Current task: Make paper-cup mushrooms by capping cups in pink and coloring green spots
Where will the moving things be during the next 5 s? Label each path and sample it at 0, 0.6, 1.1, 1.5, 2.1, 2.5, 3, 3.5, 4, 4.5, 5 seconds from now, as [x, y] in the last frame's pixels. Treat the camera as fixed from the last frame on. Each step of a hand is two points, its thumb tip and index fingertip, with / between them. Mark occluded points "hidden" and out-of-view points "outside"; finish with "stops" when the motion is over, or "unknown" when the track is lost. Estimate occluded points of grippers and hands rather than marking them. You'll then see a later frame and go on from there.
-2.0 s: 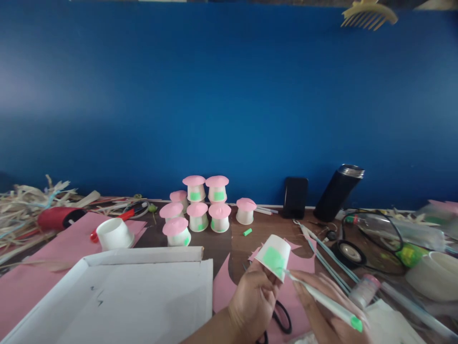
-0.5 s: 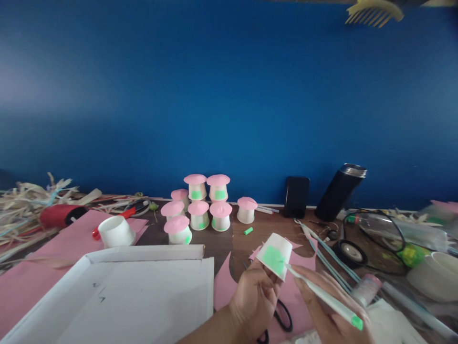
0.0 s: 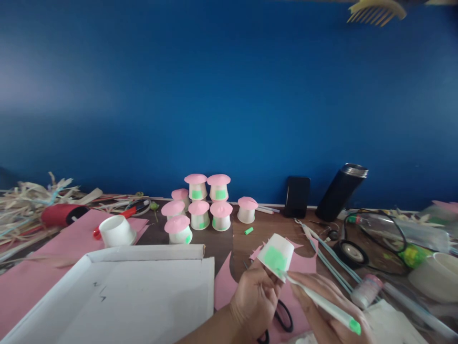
white marker pen with green end: [322, 303] [327, 294] [325, 295] [323, 303] [324, 299] [324, 301] [322, 304] [324, 303] [325, 298] [323, 271] [311, 271]
left hand: [276, 287]/[275, 248] [277, 290]/[275, 243] [275, 289]/[274, 244] [277, 289]/[277, 245] [277, 290]/[278, 246] [277, 291]/[279, 247] [279, 292]/[281, 258] [278, 293]/[279, 254] [278, 292]/[279, 250] stops
right hand: [300, 292]/[291, 276] [304, 291]/[297, 268] [304, 289]/[297, 268] [301, 291]/[292, 275] [302, 293]/[294, 274] [300, 293]/[291, 275] [299, 293]/[290, 276] [300, 292]/[291, 277] [300, 291]/[291, 276] [310, 270]/[311, 279] [312, 262]/[311, 277]

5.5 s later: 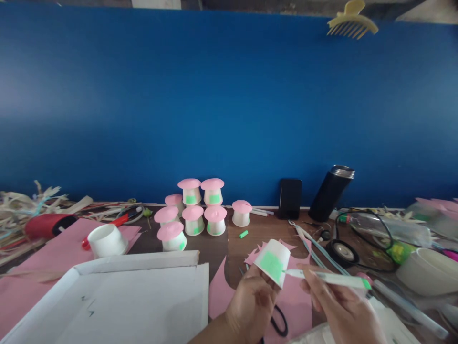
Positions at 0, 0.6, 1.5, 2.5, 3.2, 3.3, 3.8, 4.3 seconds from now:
white marker pen with green end: [326, 278] [317, 296] [312, 295] [316, 291] [318, 291] [319, 291] [327, 292] [331, 291]
left hand: [273, 298]/[274, 254] [272, 297]/[272, 253] [273, 297]/[272, 249] [273, 301]/[273, 249] [273, 301]/[274, 252] [273, 300]/[273, 251] [272, 297]/[271, 250] [270, 285]/[271, 264]
right hand: [303, 274]/[304, 284] [294, 289]/[287, 278] [292, 290]/[284, 279] [295, 286]/[287, 273] [297, 286]/[289, 271] [296, 286]/[289, 271] [303, 286]/[295, 272] [305, 284]/[298, 269]

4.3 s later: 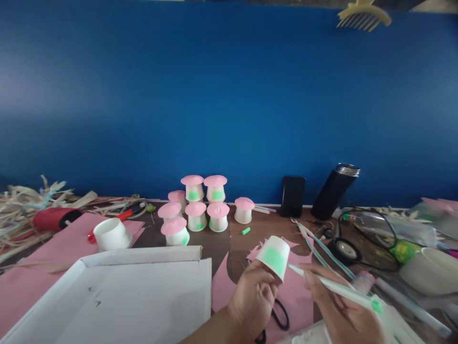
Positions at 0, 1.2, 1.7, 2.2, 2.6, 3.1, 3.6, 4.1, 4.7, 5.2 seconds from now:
white paper cup with green patch: [274, 257] [269, 239] [277, 246] [279, 246] [278, 247] stops
white marker pen with green end: [334, 288] hidden [329, 298] [322, 300] [319, 300] [317, 303] [320, 299] [320, 296] [331, 298] [323, 300]
left hand: [273, 280]/[274, 260] [263, 255]/[262, 251] [270, 260]/[270, 258] [273, 262]/[275, 264] [273, 262]/[276, 265] [272, 261]/[274, 264] [274, 263]/[277, 265] [272, 263]/[275, 266] [270, 262]/[271, 261] [271, 262]/[271, 262]

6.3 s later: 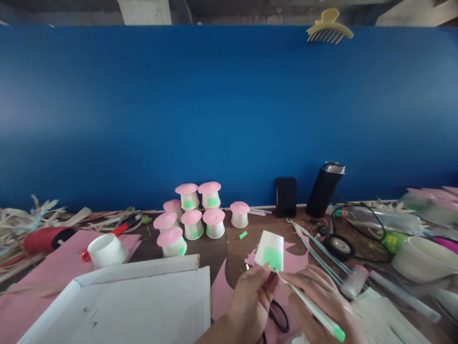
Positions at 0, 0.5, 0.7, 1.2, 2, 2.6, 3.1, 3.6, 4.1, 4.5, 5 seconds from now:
white paper cup with green patch: [270, 250] [274, 252] [282, 257] [289, 265] [282, 263] [276, 259] [278, 261] [276, 259] [277, 260] [280, 263] [285, 267]
white marker pen with green end: [310, 305] [336, 280] [323, 263] [321, 269] [350, 273] [329, 297] [326, 295] stops
left hand: [266, 265]/[268, 272] [262, 260]/[265, 260] [265, 261]/[270, 261] [284, 276]/[290, 271] [280, 277]/[279, 273] [277, 273]/[280, 268] [282, 277]/[284, 274] [281, 274]/[283, 269] [282, 275]/[285, 271] [284, 278]/[287, 274] [294, 281]/[298, 283]
right hand: [292, 291]/[283, 277] [318, 271]/[313, 250] [311, 260]/[309, 243] [303, 259]/[299, 243] [331, 262]/[327, 242] [305, 287]/[297, 273] stops

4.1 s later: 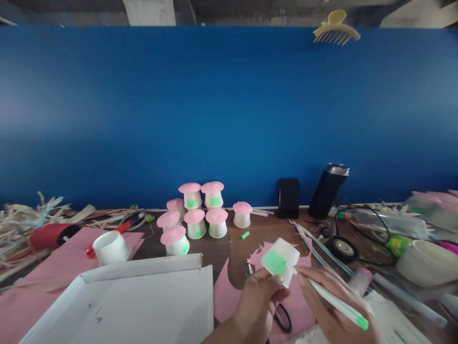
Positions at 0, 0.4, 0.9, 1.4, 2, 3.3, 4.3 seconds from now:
white paper cup with green patch: [281, 261] [283, 263] [288, 268] [281, 262] stops
left hand: [286, 275]/[288, 271] [288, 278]/[290, 274] [298, 282]/[302, 284] [288, 276]/[289, 287] [286, 281]/[287, 294] [281, 275]/[283, 270] [283, 274]/[283, 269]

